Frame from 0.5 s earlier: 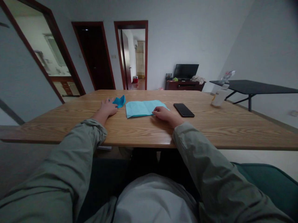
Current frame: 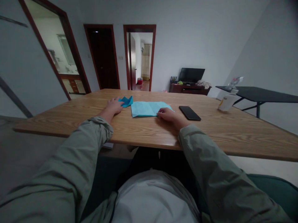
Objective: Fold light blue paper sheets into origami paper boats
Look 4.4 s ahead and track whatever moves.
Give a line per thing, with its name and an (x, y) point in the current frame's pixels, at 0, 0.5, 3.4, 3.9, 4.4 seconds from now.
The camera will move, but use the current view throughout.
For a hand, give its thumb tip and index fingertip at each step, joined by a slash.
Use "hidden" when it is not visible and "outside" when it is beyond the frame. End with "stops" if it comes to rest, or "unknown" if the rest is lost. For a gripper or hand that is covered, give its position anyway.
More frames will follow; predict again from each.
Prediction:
blue origami paper boat: (126, 102) (125, 102) (116, 101) stops
light blue paper sheet: (150, 108) (150, 108) (157, 110) (164, 107) hidden
left hand: (123, 107)/(124, 103) (121, 105)/(120, 98) (150, 110)/(152, 110) (155, 116)/(159, 116) (134, 96)/(137, 98)

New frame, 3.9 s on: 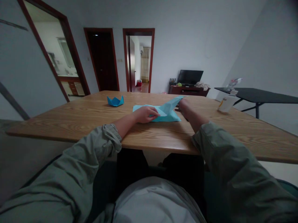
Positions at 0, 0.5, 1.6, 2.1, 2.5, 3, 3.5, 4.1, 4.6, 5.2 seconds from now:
light blue paper sheet: (165, 108) hidden (148, 116) (154, 102) (154, 102) (157, 110) (150, 115) (151, 112) (152, 112) (155, 108)
left hand: (156, 117)/(160, 117) (134, 97)/(137, 99) (150, 114)/(150, 109) (142, 110)/(143, 107) (141, 95)/(145, 102) (156, 115)/(156, 110) unknown

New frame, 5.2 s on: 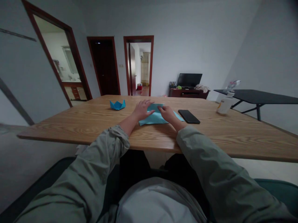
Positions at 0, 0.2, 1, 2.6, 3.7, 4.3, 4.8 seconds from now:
light blue paper sheet: (155, 111) (157, 108) (152, 115) (154, 116) (152, 118) stops
left hand: (154, 112)/(155, 104) (156, 120)/(159, 104) (145, 111)/(145, 107) (144, 116)/(141, 108) (148, 119)/(151, 116) (146, 124)/(152, 120) (146, 121)/(147, 117)
right hand: (158, 107)/(159, 113) (160, 102)/(159, 108) (161, 114)/(165, 108) (163, 118)/(162, 113) (154, 120)/(153, 116) (158, 124)/(154, 118) (158, 117)/(159, 120)

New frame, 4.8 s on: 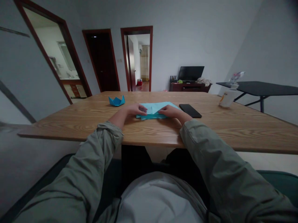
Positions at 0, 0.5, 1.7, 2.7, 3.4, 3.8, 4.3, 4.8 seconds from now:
light blue paper sheet: (152, 112) (152, 112) (152, 110) (152, 110) (151, 111) (151, 111) (154, 96) (152, 91)
left hand: (146, 116)/(147, 112) (143, 113)/(143, 110) (142, 114)/(143, 110) (141, 113)/(143, 109) (141, 114)/(140, 110) (140, 115)/(139, 112) (144, 100)/(142, 100) (149, 97)/(151, 97)
right hand: (158, 112)/(159, 115) (162, 111)/(161, 109) (163, 110)/(163, 105) (164, 110)/(164, 110) (163, 113)/(162, 112) (161, 115)/(162, 113) (161, 103)/(161, 108) (152, 106)/(150, 101)

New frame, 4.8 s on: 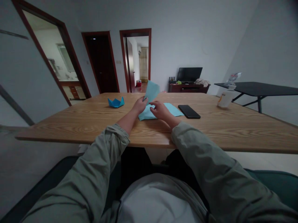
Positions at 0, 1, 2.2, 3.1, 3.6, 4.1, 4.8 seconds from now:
light blue paper sheet: (151, 92) (152, 99) (152, 96) stops
left hand: (148, 99)/(150, 98) (140, 103)/(140, 100) (139, 97)/(138, 98) (138, 99)/(134, 96) (141, 102)/(139, 99) stops
right hand: (151, 108)/(149, 103) (165, 102)/(162, 102) (167, 97)/(165, 98) (163, 99)/(168, 97) (163, 101)/(165, 99) (164, 103)/(166, 100) (165, 102)/(167, 99)

